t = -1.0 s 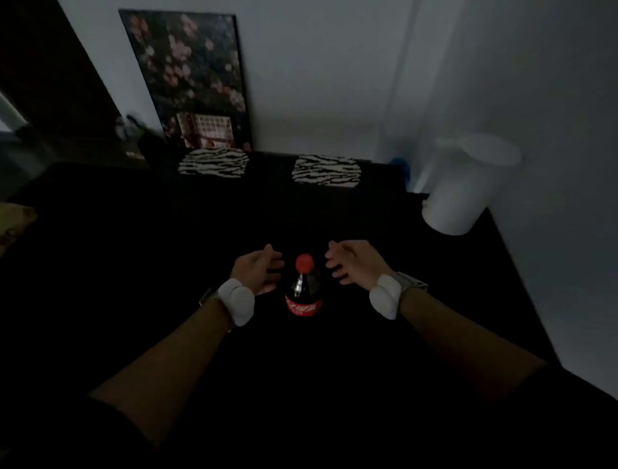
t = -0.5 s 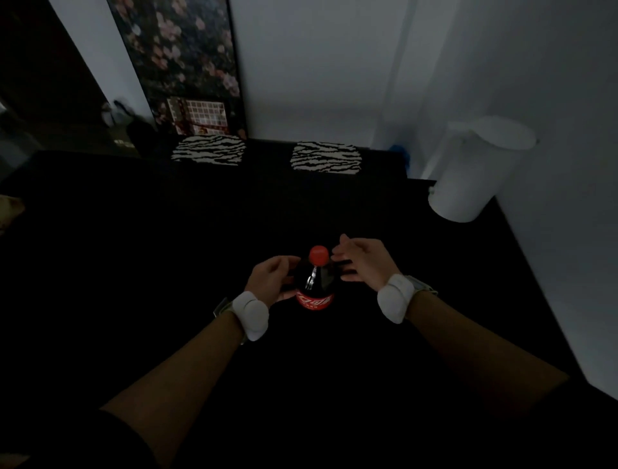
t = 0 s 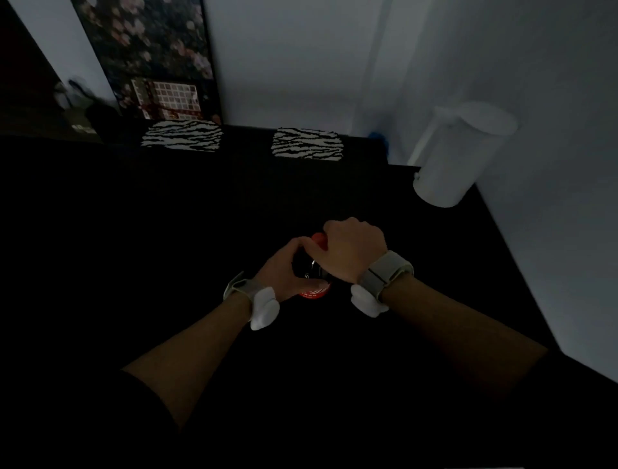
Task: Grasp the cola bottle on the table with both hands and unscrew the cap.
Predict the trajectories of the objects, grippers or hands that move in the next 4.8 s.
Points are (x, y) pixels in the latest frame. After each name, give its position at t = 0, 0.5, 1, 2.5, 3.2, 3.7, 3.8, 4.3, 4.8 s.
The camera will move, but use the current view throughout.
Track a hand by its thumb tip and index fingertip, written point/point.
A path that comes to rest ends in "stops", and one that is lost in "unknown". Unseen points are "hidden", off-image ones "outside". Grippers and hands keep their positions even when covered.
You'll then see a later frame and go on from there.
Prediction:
right hand: (298, 237)/(331, 248) (300, 238)/(325, 246) (303, 244)/(324, 244) (301, 242)/(323, 240) (302, 245)/(318, 236) (303, 248)/(322, 246) (303, 246)/(323, 241) (304, 244)/(316, 232) (302, 242)/(328, 233)

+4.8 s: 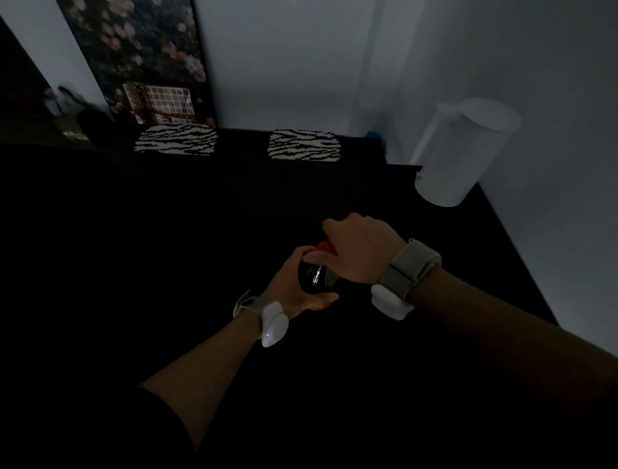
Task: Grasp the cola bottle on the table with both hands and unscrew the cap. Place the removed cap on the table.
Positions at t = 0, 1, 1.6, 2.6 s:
red bottle cap: (325, 249) (326, 248) (324, 254) (358, 302)
left hand: (336, 299)/(321, 258) (333, 299)/(318, 252) (332, 298)/(318, 251) (325, 314)/(305, 275)
right hand: (305, 249)/(332, 238) (305, 249)/(325, 227) (308, 259)/(310, 224) (349, 309)/(352, 302)

